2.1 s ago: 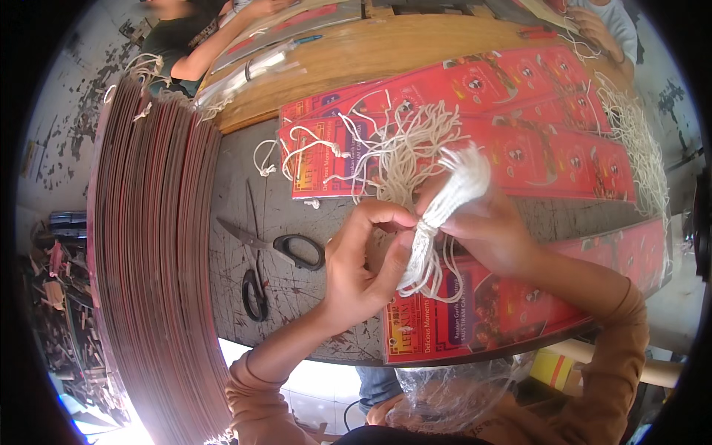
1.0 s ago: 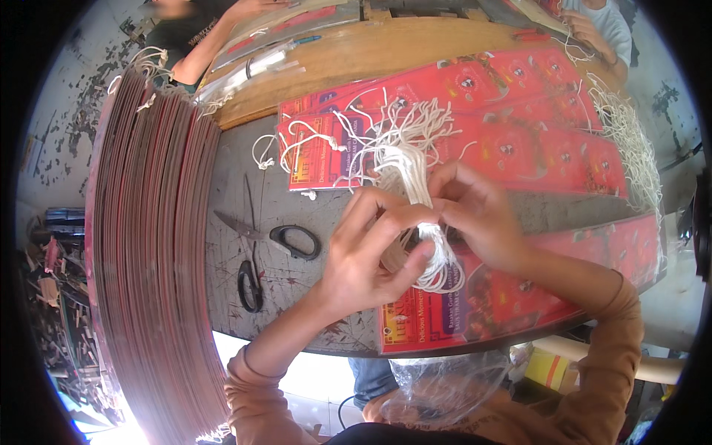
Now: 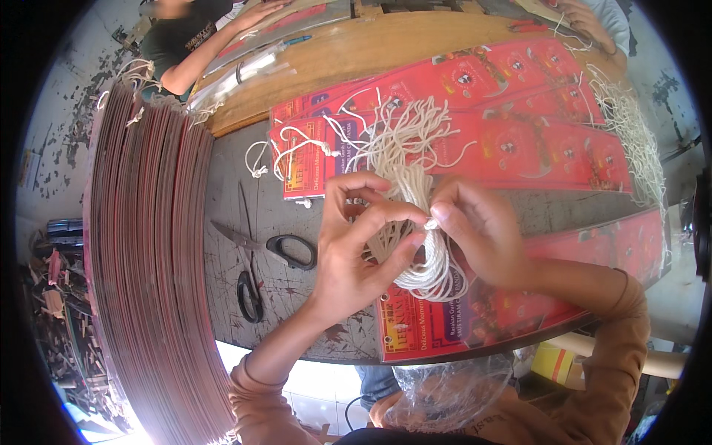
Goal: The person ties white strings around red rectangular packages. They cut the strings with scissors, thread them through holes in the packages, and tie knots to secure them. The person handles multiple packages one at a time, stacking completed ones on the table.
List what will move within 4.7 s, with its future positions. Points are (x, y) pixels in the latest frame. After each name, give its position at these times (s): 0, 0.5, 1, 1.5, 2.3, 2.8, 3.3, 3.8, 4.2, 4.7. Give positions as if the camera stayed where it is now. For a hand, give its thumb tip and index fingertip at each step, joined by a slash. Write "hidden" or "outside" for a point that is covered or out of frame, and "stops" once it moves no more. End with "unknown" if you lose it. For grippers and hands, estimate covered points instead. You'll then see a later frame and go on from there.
bundle of white strings: (427, 231) (426, 248) (416, 251) (416, 249) (416, 244) (418, 244) (420, 239) (402, 226) stops
left hand: (414, 240)/(415, 216) (420, 249)/(420, 231) (409, 239)/(404, 225) (406, 230)/(405, 219) (406, 231)/(402, 218) (409, 233)/(404, 219) (428, 258)/(419, 232) (402, 242)/(393, 225) stops
right hand: (434, 212)/(435, 217) (429, 214)/(438, 231) (417, 234)/(428, 231) (426, 222)/(435, 222) (422, 237)/(428, 224) (428, 235)/(429, 217) (431, 247)/(437, 235) (432, 247)/(437, 234) (428, 258)/(436, 250) (422, 237)/(429, 228)

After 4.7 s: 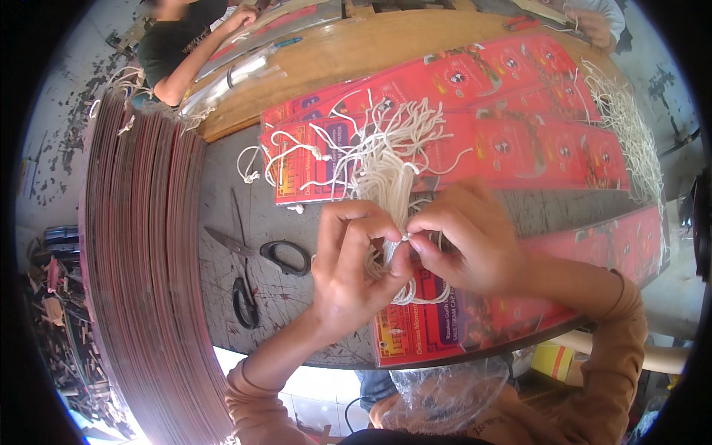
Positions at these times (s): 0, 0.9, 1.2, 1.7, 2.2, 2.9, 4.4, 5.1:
bundle of white strings: (397, 229) (404, 233) (404, 233) (405, 234) (404, 235) (406, 238) (406, 236) (413, 231)
left hand: (398, 245)/(389, 230) (400, 238)/(392, 229) (395, 241)/(388, 229) (398, 246)/(392, 236) (392, 255)/(391, 241) (400, 247)/(383, 253) (398, 239)/(389, 222) (388, 231)/(381, 220)
right hand: (415, 241)/(421, 231) (417, 244)/(423, 231) (419, 237)/(421, 225) (414, 249)/(417, 233) (420, 242)/(422, 234) (417, 248)/(422, 233) (415, 243)/(418, 231) (428, 221)/(436, 204)

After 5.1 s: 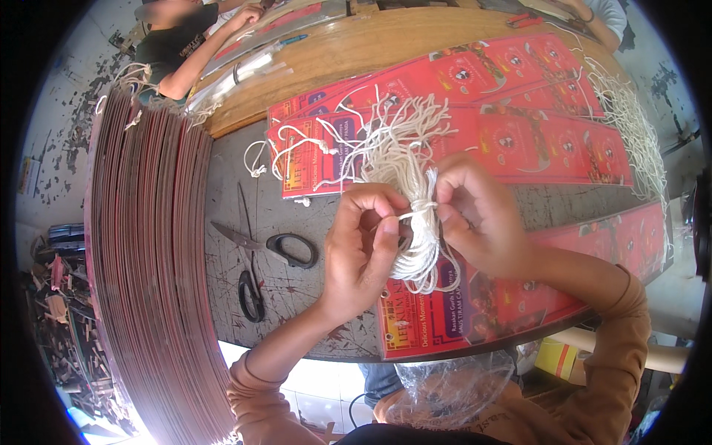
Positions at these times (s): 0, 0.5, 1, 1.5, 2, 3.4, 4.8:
bundle of white strings: (421, 222) (418, 228) (425, 215) (413, 219) (405, 219) (401, 207) (362, 182)
left hand: (396, 223)/(389, 212) (410, 227)/(401, 217) (422, 251)/(385, 263) (416, 248)/(397, 203) (406, 242)/(390, 198) (381, 238)/(391, 196) (330, 213)/(349, 208)
right hand: (436, 213)/(443, 195) (426, 218)/(426, 204) (435, 198)/(435, 186) (439, 211)/(440, 195) (421, 220)/(423, 205) (445, 198)/(451, 184) (484, 124)/(486, 144)

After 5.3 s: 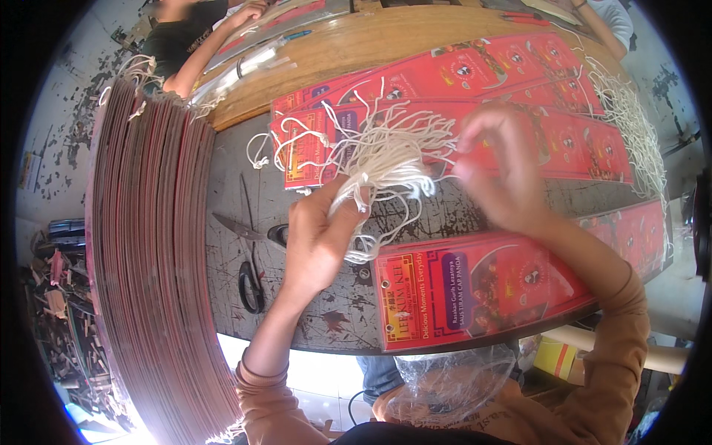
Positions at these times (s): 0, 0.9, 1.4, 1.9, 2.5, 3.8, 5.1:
bundle of white strings: (367, 180) (373, 171) (306, 160) (423, 269) (440, 301) (394, 295) (392, 211)
left hand: (359, 199)/(366, 197) (346, 179)/(360, 215) (254, 161)/(304, 197) (419, 272)/(422, 257) (401, 286)/(402, 273) (396, 332)/(416, 294) (396, 191)/(409, 227)
right hand: (456, 160)/(466, 134) (476, 117)/(470, 111) (565, 50)/(558, 31) unknown

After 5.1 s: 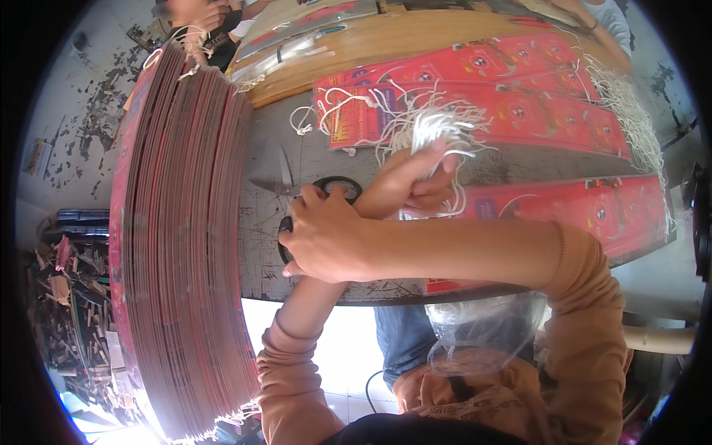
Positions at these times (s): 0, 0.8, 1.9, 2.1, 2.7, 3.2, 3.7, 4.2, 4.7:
bundle of white strings: (434, 154) (423, 144) (428, 181) (431, 188) (428, 217) (441, 235) (443, 238) (435, 238) (434, 231)
black-handled scissors: (294, 194) (280, 183) (571, 127) (573, 255) (535, 249) (518, 260) (511, 262) (506, 265) (510, 258)
left hand: (437, 136)/(447, 169) (409, 119)/(439, 157) (447, 198)/(452, 192) (447, 202)/(453, 192) (441, 256)/(441, 225) (461, 268)/(454, 246) (466, 276)/(455, 248) (455, 273)/(445, 243) (454, 264)/(448, 233)
right hand: (303, 265)/(302, 236) (316, 216)/(313, 200) (575, 151)/(548, 134) (589, 317)/(534, 284) (531, 320)/(480, 293) (495, 356)/(474, 299) (486, 359)/(471, 304) (482, 366)/(469, 306) (492, 369)/(470, 307)

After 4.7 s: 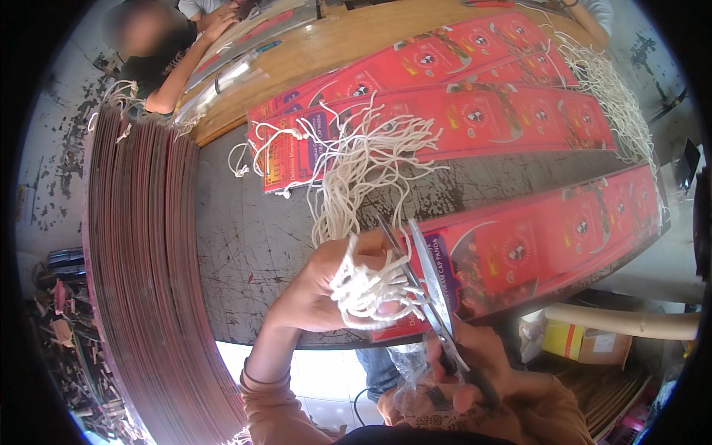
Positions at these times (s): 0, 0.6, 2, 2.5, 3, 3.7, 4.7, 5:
bundle of white strings: (367, 287) (368, 292) (383, 307) (379, 298) (372, 294) (369, 288) (344, 232) (350, 216)
black-handled scissors: (444, 330) (441, 343) (443, 346) (442, 336) (431, 337) (433, 329) (549, 234) (452, 208)
left hand: (389, 323)/(386, 285) (386, 313)/(389, 305) (377, 348)/(404, 312) (406, 336)/(398, 305) (388, 333)/(390, 315) (378, 332)/(385, 292) (367, 230)/(393, 231) (367, 204)/(381, 195)
right hand: (441, 419)/(423, 351) (454, 425)/(418, 359) (473, 422)/(417, 357) (467, 414)/(415, 366) (455, 431)/(407, 360) (474, 405)/(400, 349) (525, 304)/(553, 223) (492, 280)/(476, 201)

